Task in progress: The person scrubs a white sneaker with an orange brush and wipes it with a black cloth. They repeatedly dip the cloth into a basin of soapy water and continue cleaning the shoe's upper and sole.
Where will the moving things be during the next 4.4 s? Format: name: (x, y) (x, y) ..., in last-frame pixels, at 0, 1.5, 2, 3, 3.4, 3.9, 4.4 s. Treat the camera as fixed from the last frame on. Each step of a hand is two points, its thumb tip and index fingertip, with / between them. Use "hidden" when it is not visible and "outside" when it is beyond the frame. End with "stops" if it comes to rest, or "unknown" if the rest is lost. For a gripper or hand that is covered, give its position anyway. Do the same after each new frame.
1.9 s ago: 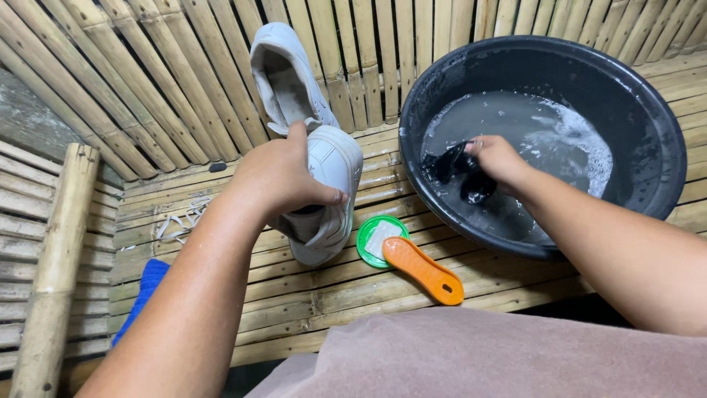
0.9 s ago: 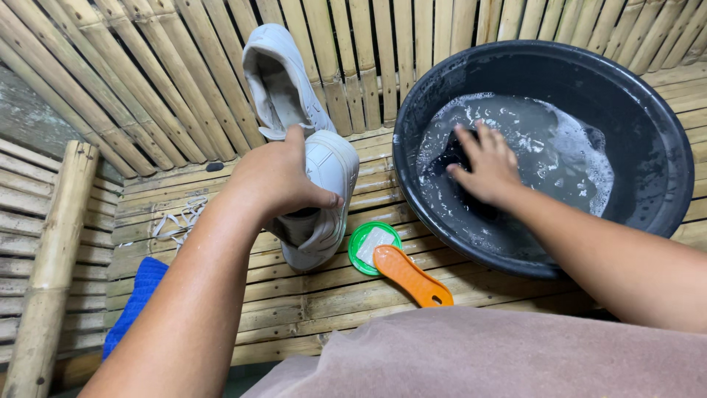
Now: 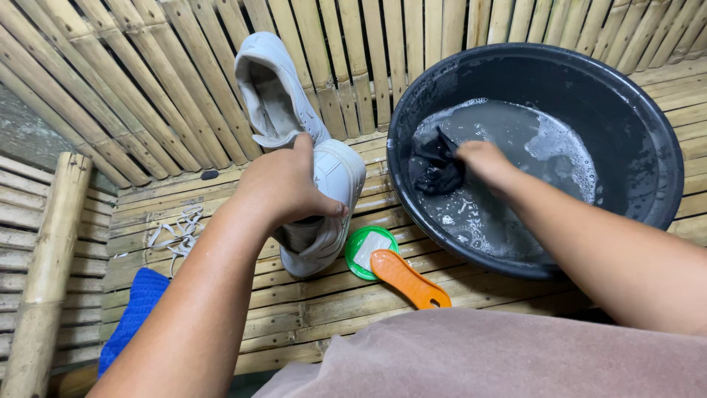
white sneaker: (329, 208) (326, 207) (326, 207) (324, 212) (319, 214) (298, 218) (265, 233)
black cloth: (439, 166) (473, 159) (451, 149) (476, 153) (474, 140) (422, 138) (320, 166)
left hand: (337, 216)/(300, 151) (334, 213)/(297, 146) (334, 214)/(295, 147) (330, 219)/(290, 135) (325, 224)/(285, 137) (306, 240)/(263, 137) (271, 265)/(236, 134)
right hand: (454, 150)/(453, 150) (462, 140)/(452, 134) (470, 135)/(462, 131) (472, 111)/(469, 128) (471, 125)/(484, 119) (443, 92)/(420, 117) (271, 155)/(282, 156)

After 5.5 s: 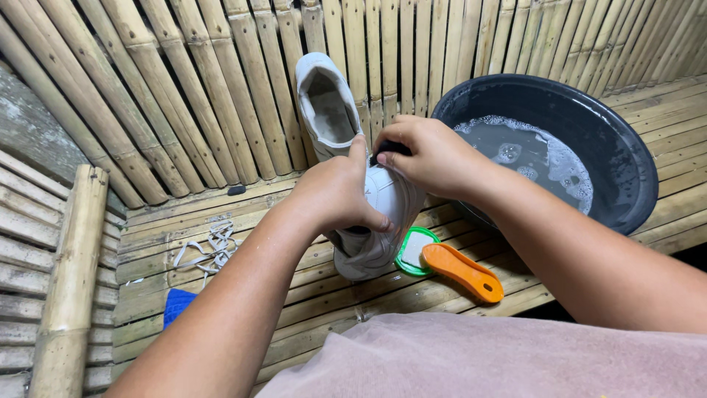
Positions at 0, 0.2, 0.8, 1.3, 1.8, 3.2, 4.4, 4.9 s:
white sneaker: (381, 216) (381, 217) (375, 221) (374, 221) (373, 221) (342, 222) (298, 230) (292, 235)
black cloth: (389, 149) (394, 161) (404, 174) (405, 185) (400, 184) (368, 204) (397, 248) (383, 259)
left hand: (382, 235)/(352, 133) (383, 236)/(354, 133) (378, 238)/(353, 141) (379, 237)/(349, 142) (378, 237)/(347, 137) (353, 240)/(316, 143) (293, 235)/(226, 177) (289, 238)/(224, 180)
right hand: (379, 162)/(380, 151) (381, 160)/(386, 156) (395, 179)/(396, 171) (401, 192)/(399, 178) (399, 200)/(398, 177) (370, 227)/(370, 195) (393, 231)/(386, 227) (381, 263)/(380, 235)

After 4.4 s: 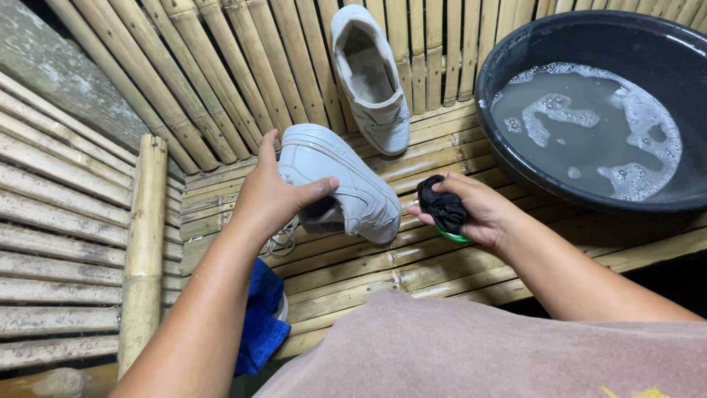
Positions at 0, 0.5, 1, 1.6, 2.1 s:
black cloth: (441, 205) (425, 217) (410, 218) (399, 186) (386, 140)
left hand: (335, 186)/(271, 130) (331, 190)/(269, 133) (334, 183)/(270, 129) (355, 185)/(288, 117) (349, 184)/(279, 120)
right hand: (437, 186)/(430, 183) (424, 221)/(424, 193) (408, 204)/(402, 201) (392, 176)/(388, 172) (392, 129)/(383, 115)

